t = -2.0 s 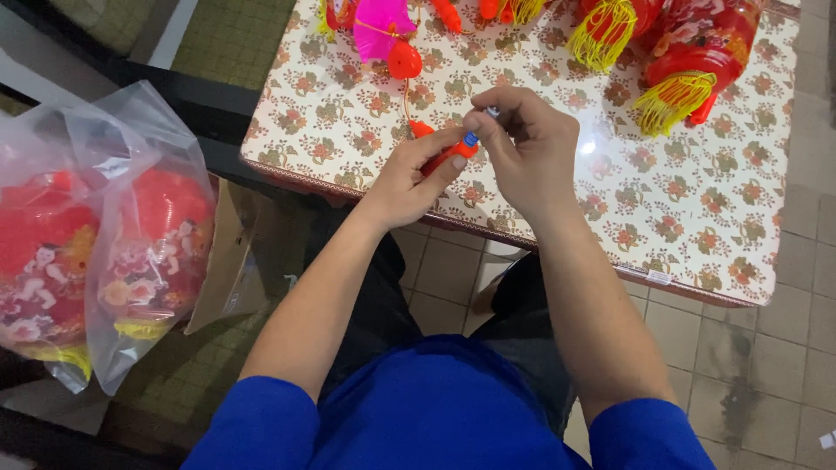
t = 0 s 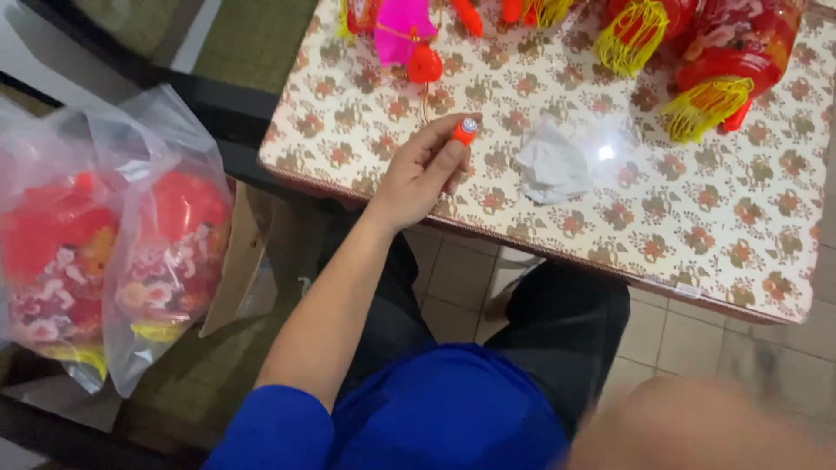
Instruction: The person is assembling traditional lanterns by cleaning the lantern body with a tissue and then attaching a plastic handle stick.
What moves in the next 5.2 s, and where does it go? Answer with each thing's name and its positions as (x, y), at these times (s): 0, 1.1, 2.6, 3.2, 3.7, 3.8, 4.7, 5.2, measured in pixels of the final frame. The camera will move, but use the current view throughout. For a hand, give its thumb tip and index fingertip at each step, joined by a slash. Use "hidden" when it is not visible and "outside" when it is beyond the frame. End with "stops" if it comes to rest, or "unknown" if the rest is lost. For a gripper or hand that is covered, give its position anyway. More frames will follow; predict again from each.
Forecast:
orange-red plastic handle stick: (461, 141) (484, 164) (488, 163) (472, 157) (471, 152) (474, 153) (485, 152) (489, 148)
left hand: (455, 142)/(472, 115) (488, 141)/(487, 114) (465, 117)/(462, 99) (459, 109)/(462, 99) (459, 110)/(459, 101) (459, 109)/(459, 102) (459, 113)/(454, 102) (461, 113)/(451, 108)
right hand: (676, 253)/(658, 233) (518, 157)/(520, 128) (485, 187)/(480, 169) (471, 182)/(467, 162) (465, 177)/(469, 156) (467, 175)/(471, 155) (478, 164)/(488, 140) (487, 160)/(496, 135)

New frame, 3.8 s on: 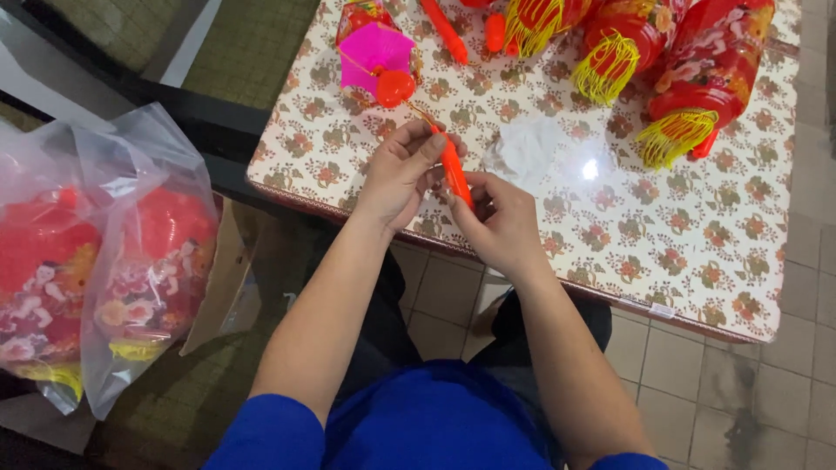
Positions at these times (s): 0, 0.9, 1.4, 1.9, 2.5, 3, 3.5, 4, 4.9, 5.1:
small red lantern with pink roof and cord: (374, 48) (375, 52) (375, 53) (374, 61) (378, 63) (385, 65) stops
left hand: (442, 137)/(442, 130) (442, 141)/(438, 130) (444, 141)/(435, 135) (436, 147)/(446, 133) (439, 151)/(448, 131) (438, 153)/(446, 132) (440, 153)/(446, 138) (443, 151)/(446, 132) (445, 155)/(446, 136) (444, 159)/(447, 140)
right hand: (450, 200)/(454, 181) (460, 190)/(470, 167) (470, 186)/(478, 162) (469, 190)/(460, 165) (461, 189)/(463, 192) (457, 188)/(457, 189) (454, 189)/(467, 189) (462, 184)/(459, 190) (460, 189)/(457, 200) (464, 189)/(457, 205)

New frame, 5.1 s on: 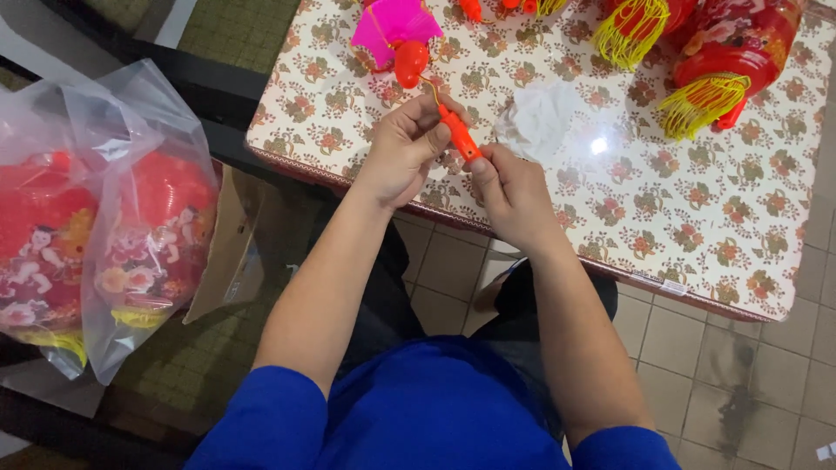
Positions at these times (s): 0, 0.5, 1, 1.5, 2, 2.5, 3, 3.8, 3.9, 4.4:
orange-red plastic handle stick: (466, 145) (475, 144) (471, 146) (479, 145) (474, 156) (472, 159) (476, 166) stops
small red lantern with pink roof and cord: (396, 23) (394, 24) (396, 26) (396, 26) (397, 37) stops
left hand: (455, 123)/(458, 103) (456, 114)/(459, 102) (455, 122)/(460, 108) (470, 119)/(470, 107) (402, 79)/(428, 80) stops
right hand: (476, 156)/(467, 173) (465, 155)/(473, 145) (473, 160)/(466, 168) (480, 158)/(467, 140) (476, 168)/(470, 173) (474, 170)/(471, 174) (457, 181)/(464, 172) stops

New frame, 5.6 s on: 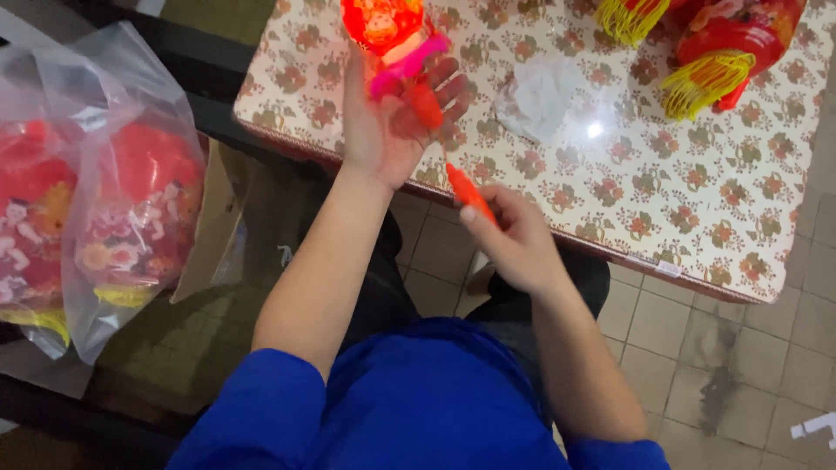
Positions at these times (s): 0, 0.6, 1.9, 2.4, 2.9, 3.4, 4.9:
orange-red plastic handle stick: (472, 198) (450, 336) (443, 346) stops
small red lantern with pink roof and cord: (392, 35) (366, 212) (350, 225) stops
left hand: (355, 57)/(432, 50) (327, 229)/(411, 209) (304, 249)/(394, 220) stops
right hand: (463, 214)/(459, 212) (452, 339)/(441, 340) (447, 356)/(435, 353) stops

